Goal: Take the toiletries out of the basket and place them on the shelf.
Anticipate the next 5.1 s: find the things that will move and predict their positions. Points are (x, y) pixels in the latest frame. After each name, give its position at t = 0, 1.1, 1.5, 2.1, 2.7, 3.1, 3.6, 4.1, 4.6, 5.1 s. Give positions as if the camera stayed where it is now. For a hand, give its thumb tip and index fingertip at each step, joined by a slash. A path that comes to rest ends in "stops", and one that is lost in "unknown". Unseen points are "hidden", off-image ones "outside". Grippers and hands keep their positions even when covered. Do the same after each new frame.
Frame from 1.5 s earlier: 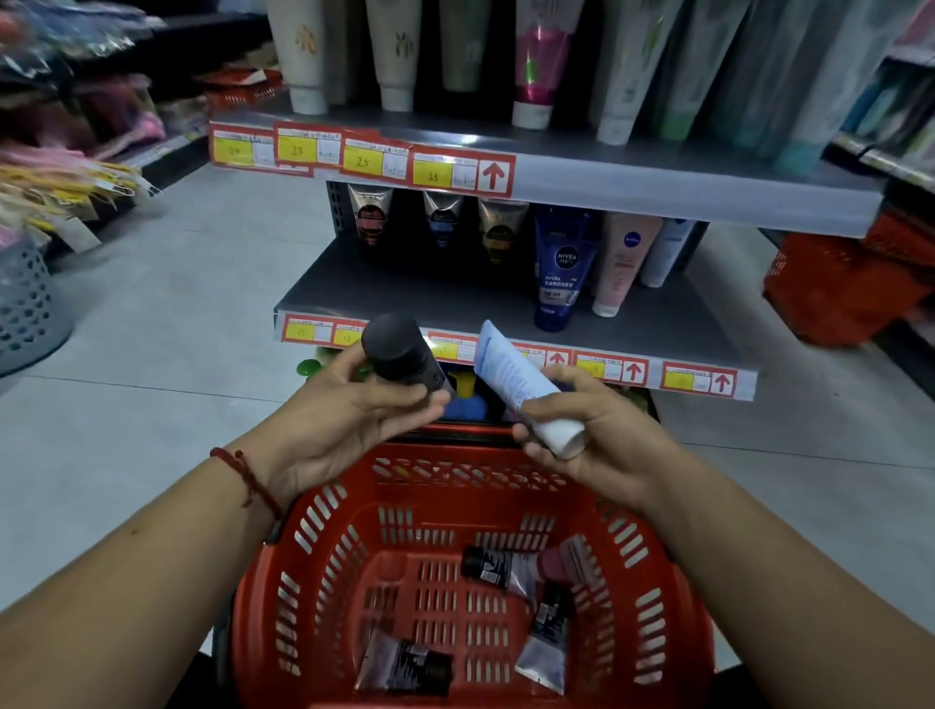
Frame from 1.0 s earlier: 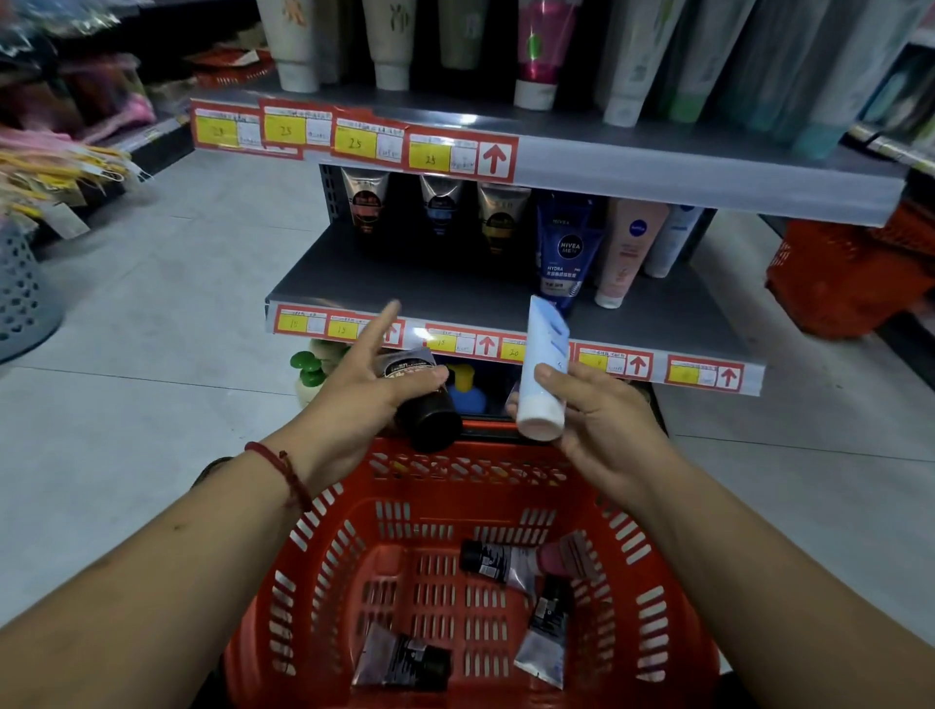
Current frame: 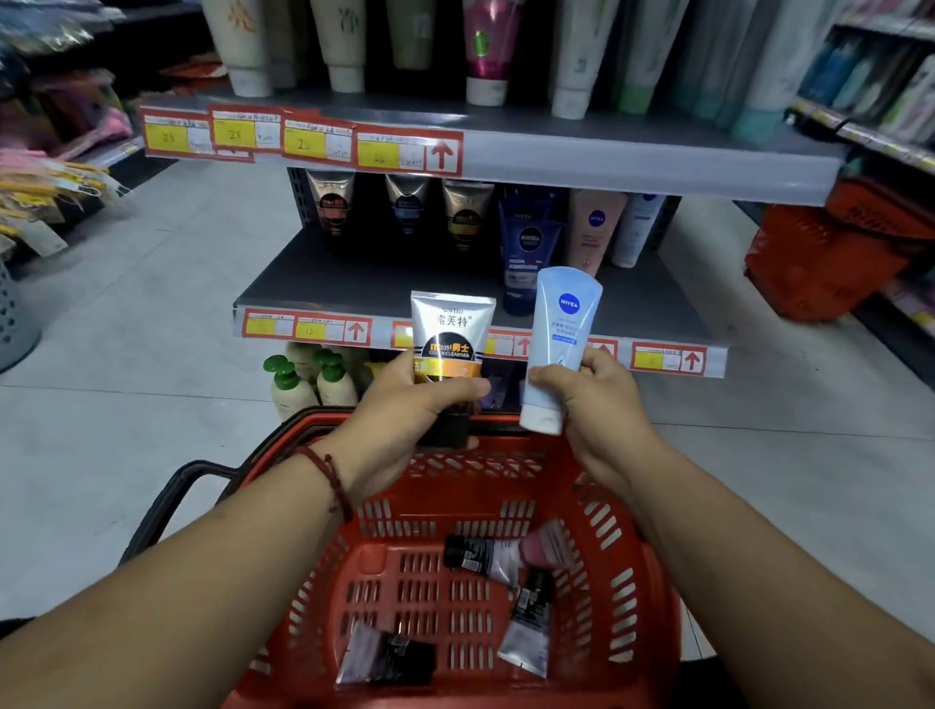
light blue Nivea tube: (557, 348) (673, 221) (652, 220) (647, 228) (644, 235) stops
silver and black Softto tube with orange label: (449, 358) (591, 278) (578, 284) (444, 281) (436, 243) (455, 230) (461, 235) stops
left hand: (486, 390)/(468, 368) (623, 292)/(599, 266) (607, 300)/(583, 270) (482, 303)/(449, 285) (450, 265)/(434, 244) (439, 250)/(445, 230) (447, 258)/(449, 247) (402, 347)/(382, 283) (414, 518)/(406, 444) (389, 643)/(394, 597)
right hand: (530, 377)/(544, 361) (643, 246)/(645, 234) (618, 251)/(625, 237) (591, 258)/(627, 253) (453, 270)/(470, 244) (461, 250)/(468, 236) (462, 261)/(475, 257) (444, 324)/(458, 270) (447, 519)/(454, 444) (528, 653)/(506, 588)

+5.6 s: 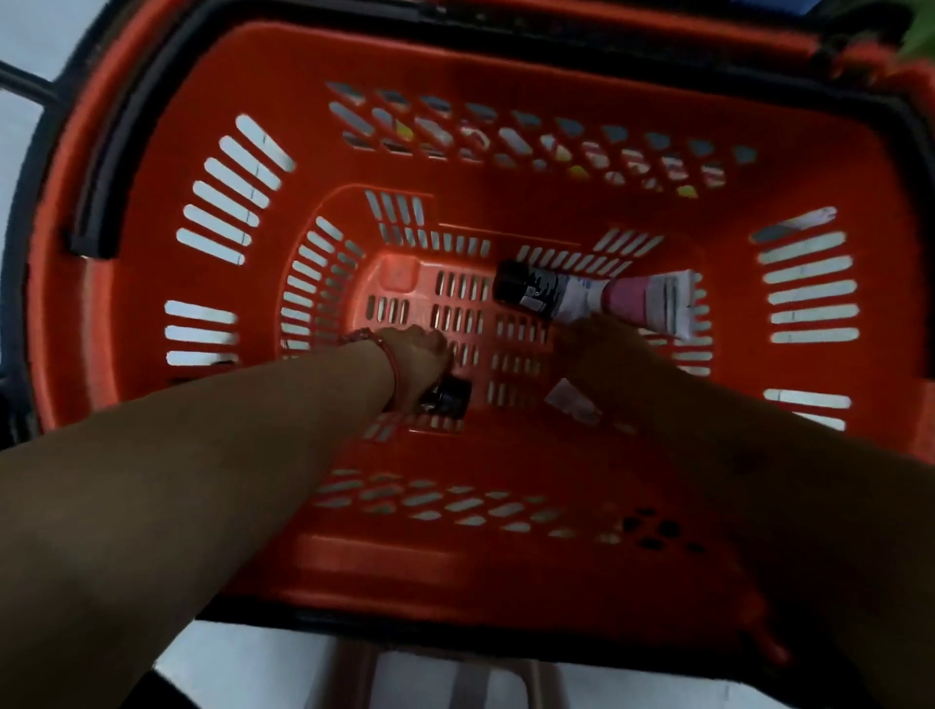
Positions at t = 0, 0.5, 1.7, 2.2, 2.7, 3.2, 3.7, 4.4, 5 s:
silver and black Softto tube with green-blue label: (428, 392) (428, 372) hidden hidden hidden hidden hidden hidden hidden
silver and black Softto tube with green-blue label: (581, 392) (564, 340) outside outside hidden outside outside hidden hidden
right hand: (566, 369)/(565, 345) (551, 345)/(561, 334) unknown

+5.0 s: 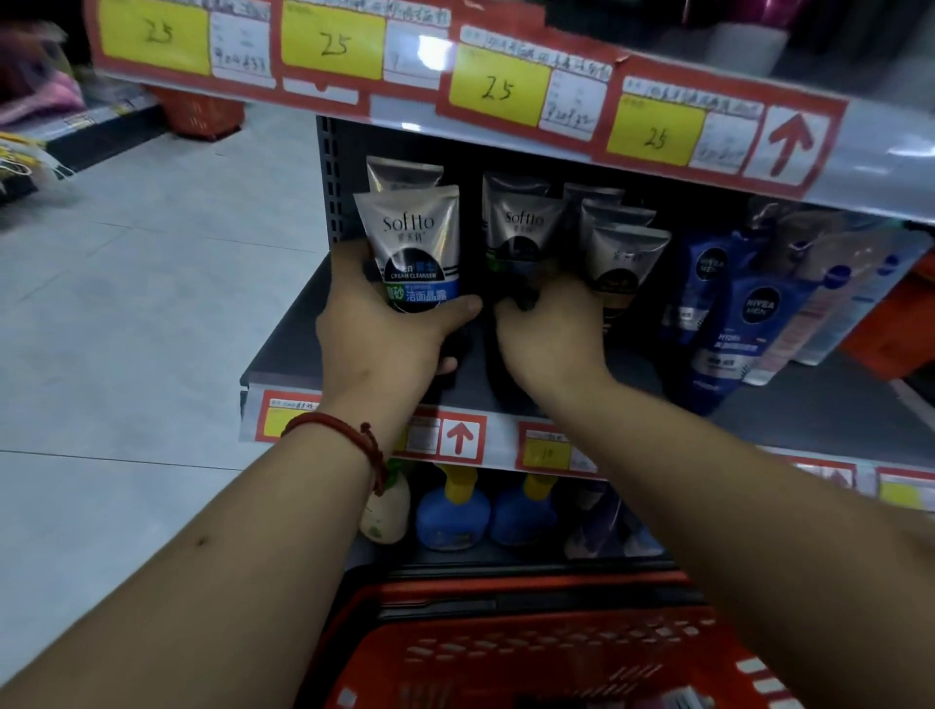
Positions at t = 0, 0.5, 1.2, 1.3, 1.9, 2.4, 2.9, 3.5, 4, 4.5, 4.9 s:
silver and black Softto tube with green-blue label: (413, 270) (525, 271) (545, 269) stops
silver and black Softto tube with green-blue label: (519, 249) (523, 230) (528, 203) stops
silver and black Softto tube with blue label: outside outside outside outside outside outside (593, 707) outside outside outside (697, 673)
pink and white Softto tube: outside outside outside outside outside outside hidden hidden outside outside (922, 585)
left hand: (481, 300)/(403, 256) (513, 343)/(511, 276) (510, 343)/(496, 277) (515, 390)/(494, 301) outside/(606, 618) outside outside/(589, 691) outside outside (809, 646)/(731, 610) (666, 524)/(639, 530)
right hand: (504, 297)/(506, 305) (540, 286)/(539, 285) (552, 333)/(559, 318) (560, 369)/(578, 318) outside/(708, 615) outside (656, 708)/(639, 679) outside/(649, 684) outside outside/(911, 572) outside

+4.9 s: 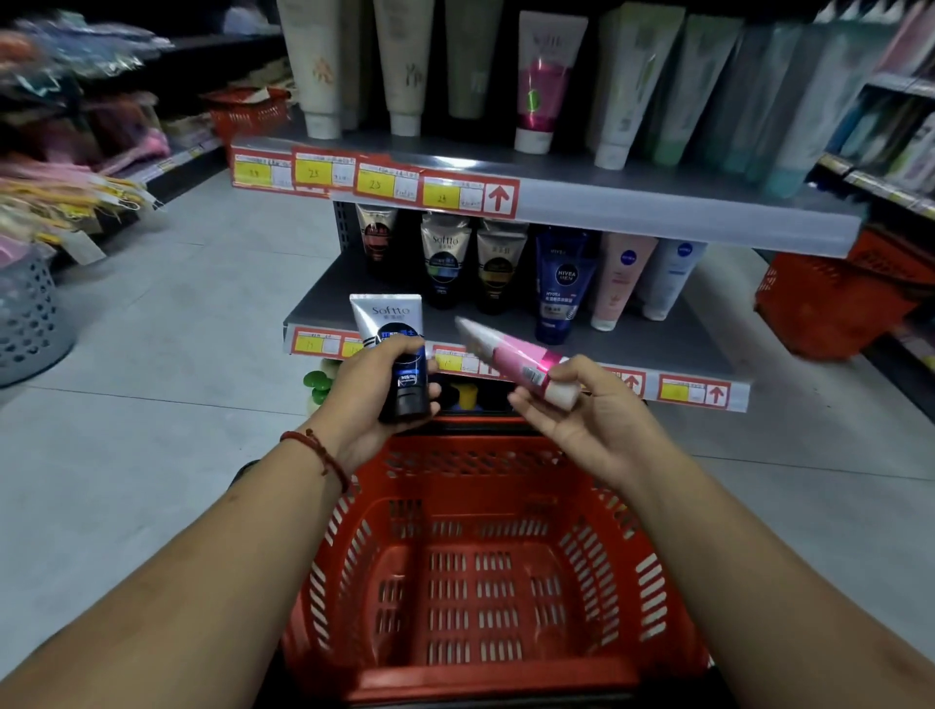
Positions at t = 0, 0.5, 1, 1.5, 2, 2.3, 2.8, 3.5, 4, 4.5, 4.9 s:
silver and black Softto tube with blue label: (396, 355) (440, 361) (437, 364) (428, 296) (439, 285) (445, 282) stops
pink and white Softto tube: (519, 363) (502, 369) (513, 374) (507, 351) (513, 342) (505, 351) (512, 343) (594, 340) (634, 210) (571, 75) (548, 104)
left hand: (427, 342)/(429, 353) (473, 352)/(471, 359) (454, 361)/(457, 360) (438, 312)/(423, 295) (443, 298)/(429, 280) (446, 297)/(435, 276) (425, 312)/(416, 292) (584, 301)/(584, 303) (641, 190)/(631, 182) (564, 54)/(553, 34) (539, 87)/(530, 68)
right hand: (540, 376)/(543, 368) (478, 433)/(498, 383) (484, 393)/(511, 381) (477, 370)/(502, 357) (488, 357)/(508, 345) (483, 364)/(501, 351) (491, 358)/(511, 345) (566, 365)/(601, 343) (652, 197)/(647, 192) (580, 58)/(575, 64) (554, 98)/(554, 104)

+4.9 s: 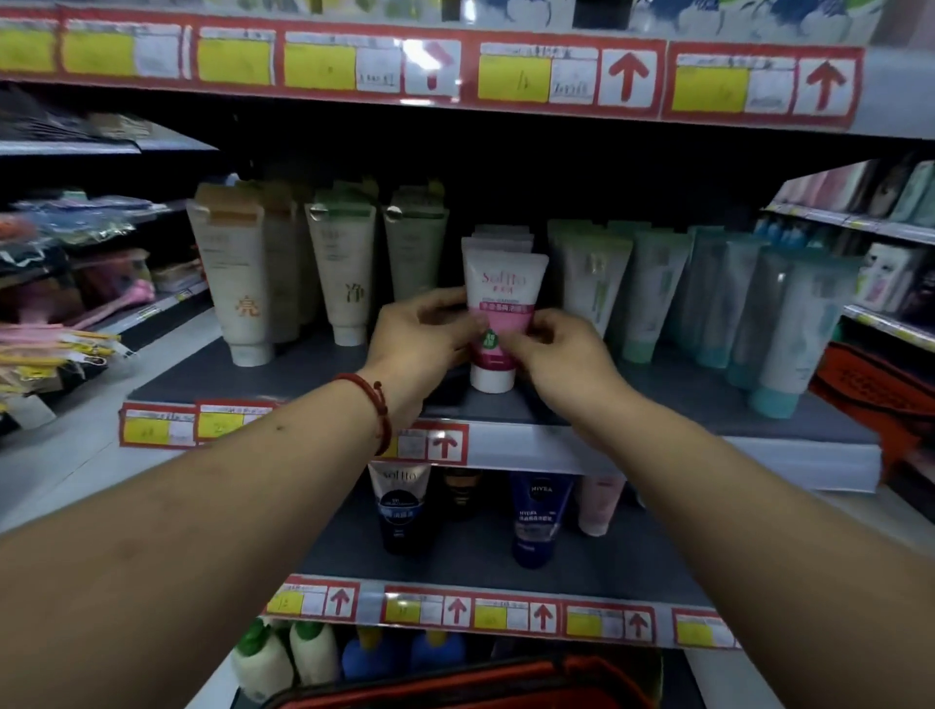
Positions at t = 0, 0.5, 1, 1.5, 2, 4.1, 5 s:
left hand: (484, 321)/(474, 297) (406, 373)/(403, 359) (325, 640)/(325, 631) (321, 478)/(369, 489) (297, 450)/(366, 481) unknown
right hand: (502, 328)/(504, 326) (492, 373)/(507, 353) (415, 651)/(432, 602) (428, 542)/(434, 509) (424, 531)/(419, 504) unknown

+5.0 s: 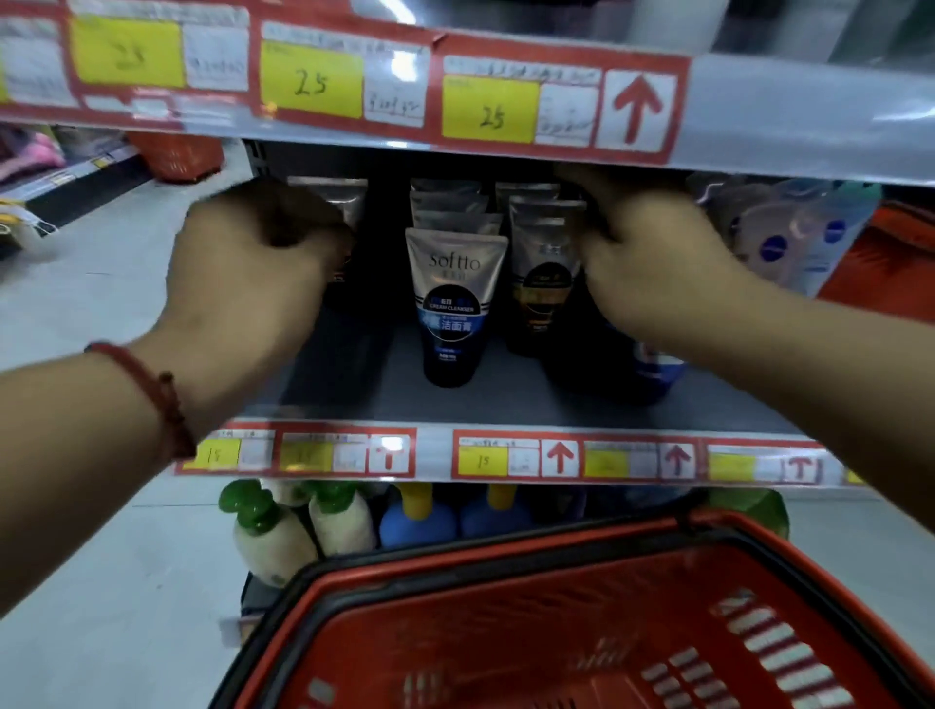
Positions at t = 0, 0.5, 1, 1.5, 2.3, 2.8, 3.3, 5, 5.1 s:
left hand: (352, 235)/(361, 221) (564, 365)/(565, 324) (541, 268)/(557, 305) (543, 278)/(579, 296) (617, 269)/(675, 305) (614, 275)/(648, 264) unknown
right hand: (576, 224)/(554, 192) (589, 359)/(560, 341) (562, 327)/(549, 323) (580, 339)/(550, 320) (735, 306)/(699, 310) (804, 286)/(777, 271) unknown

